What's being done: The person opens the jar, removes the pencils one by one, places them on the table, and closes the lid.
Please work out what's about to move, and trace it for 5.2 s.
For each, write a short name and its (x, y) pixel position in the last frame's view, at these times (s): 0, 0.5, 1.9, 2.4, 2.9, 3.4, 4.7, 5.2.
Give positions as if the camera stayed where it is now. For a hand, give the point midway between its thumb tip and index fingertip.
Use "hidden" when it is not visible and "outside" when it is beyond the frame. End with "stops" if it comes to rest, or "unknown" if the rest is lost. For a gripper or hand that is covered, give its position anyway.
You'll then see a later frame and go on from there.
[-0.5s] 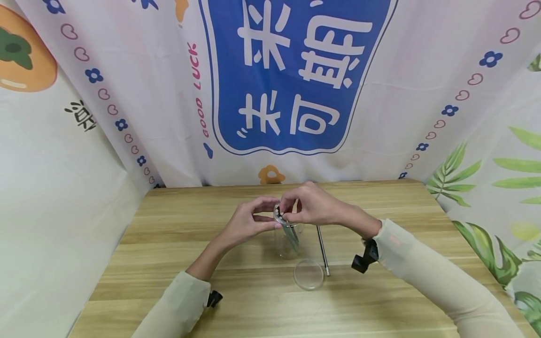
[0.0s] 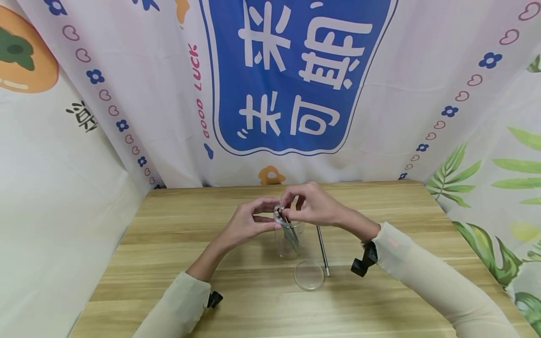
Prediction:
red pencil: (289, 226) (289, 221) (295, 196) (301, 191) (304, 185) (308, 181) (336, 195) (338, 209)
right hand: (276, 211) (279, 202) (295, 173) (304, 162) (312, 155) (320, 150) (338, 160) (332, 174)

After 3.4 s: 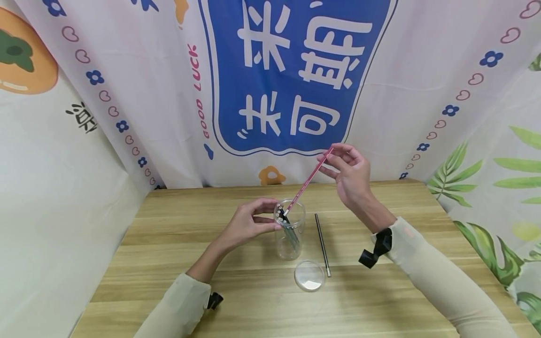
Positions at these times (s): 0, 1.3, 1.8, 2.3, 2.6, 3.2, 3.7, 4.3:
red pencil: (309, 181) (336, 195) (339, 210) (338, 221) (336, 229) (332, 237) (331, 241) (330, 242)
right hand: (321, 150) (338, 160) (332, 175) (327, 189) (325, 197) (321, 206) (319, 211) (317, 213)

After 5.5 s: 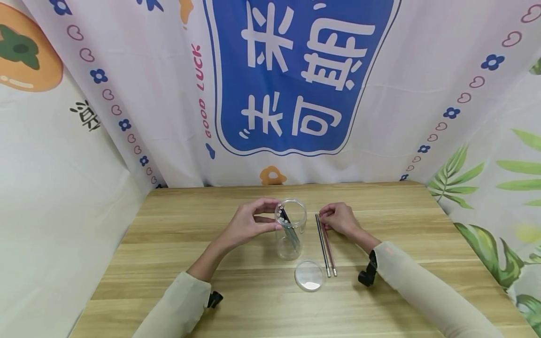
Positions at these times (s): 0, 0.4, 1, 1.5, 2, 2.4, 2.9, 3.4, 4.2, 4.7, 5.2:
right hand: (312, 217) (313, 218) (313, 215) (312, 200) (304, 199) (293, 207) (284, 216) (281, 220) stops

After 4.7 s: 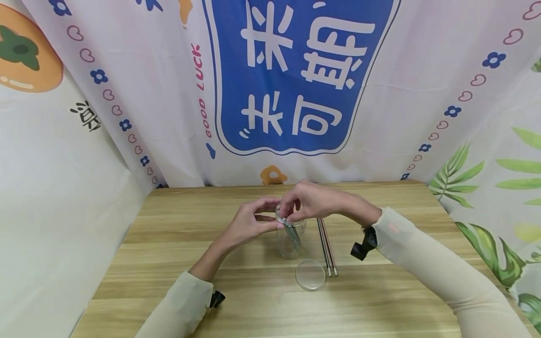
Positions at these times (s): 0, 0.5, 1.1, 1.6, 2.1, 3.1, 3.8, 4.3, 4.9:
teal pencil: hidden (291, 231) (291, 226) (291, 221) (291, 211) (302, 195) (313, 184) (324, 179) (337, 195)
right hand: (277, 222) (278, 219) (279, 210) (281, 203) (285, 193) (305, 167) (322, 150) (333, 145) (336, 158)

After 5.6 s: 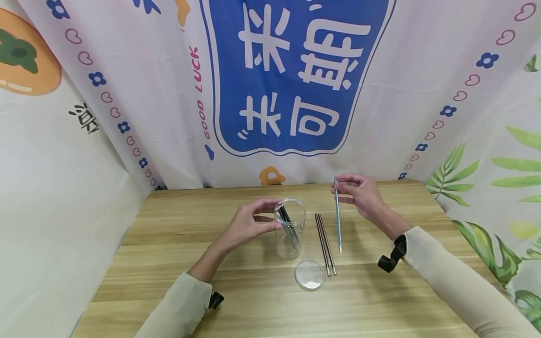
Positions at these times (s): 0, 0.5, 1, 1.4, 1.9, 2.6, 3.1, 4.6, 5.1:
teal pencil: (338, 215) (336, 227) (336, 238) (336, 242) stops
right hand: (327, 181) (325, 195) (324, 206) (323, 210) (321, 212) (318, 214) (317, 215) (314, 203) (310, 198)

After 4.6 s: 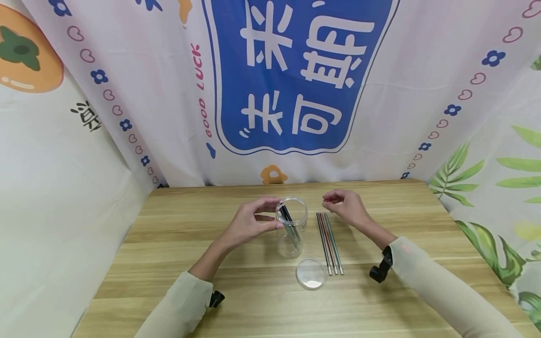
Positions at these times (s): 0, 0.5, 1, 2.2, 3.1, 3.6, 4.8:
right hand: (315, 202) (312, 197) (305, 196) (281, 206) (276, 210) (276, 209) (284, 198)

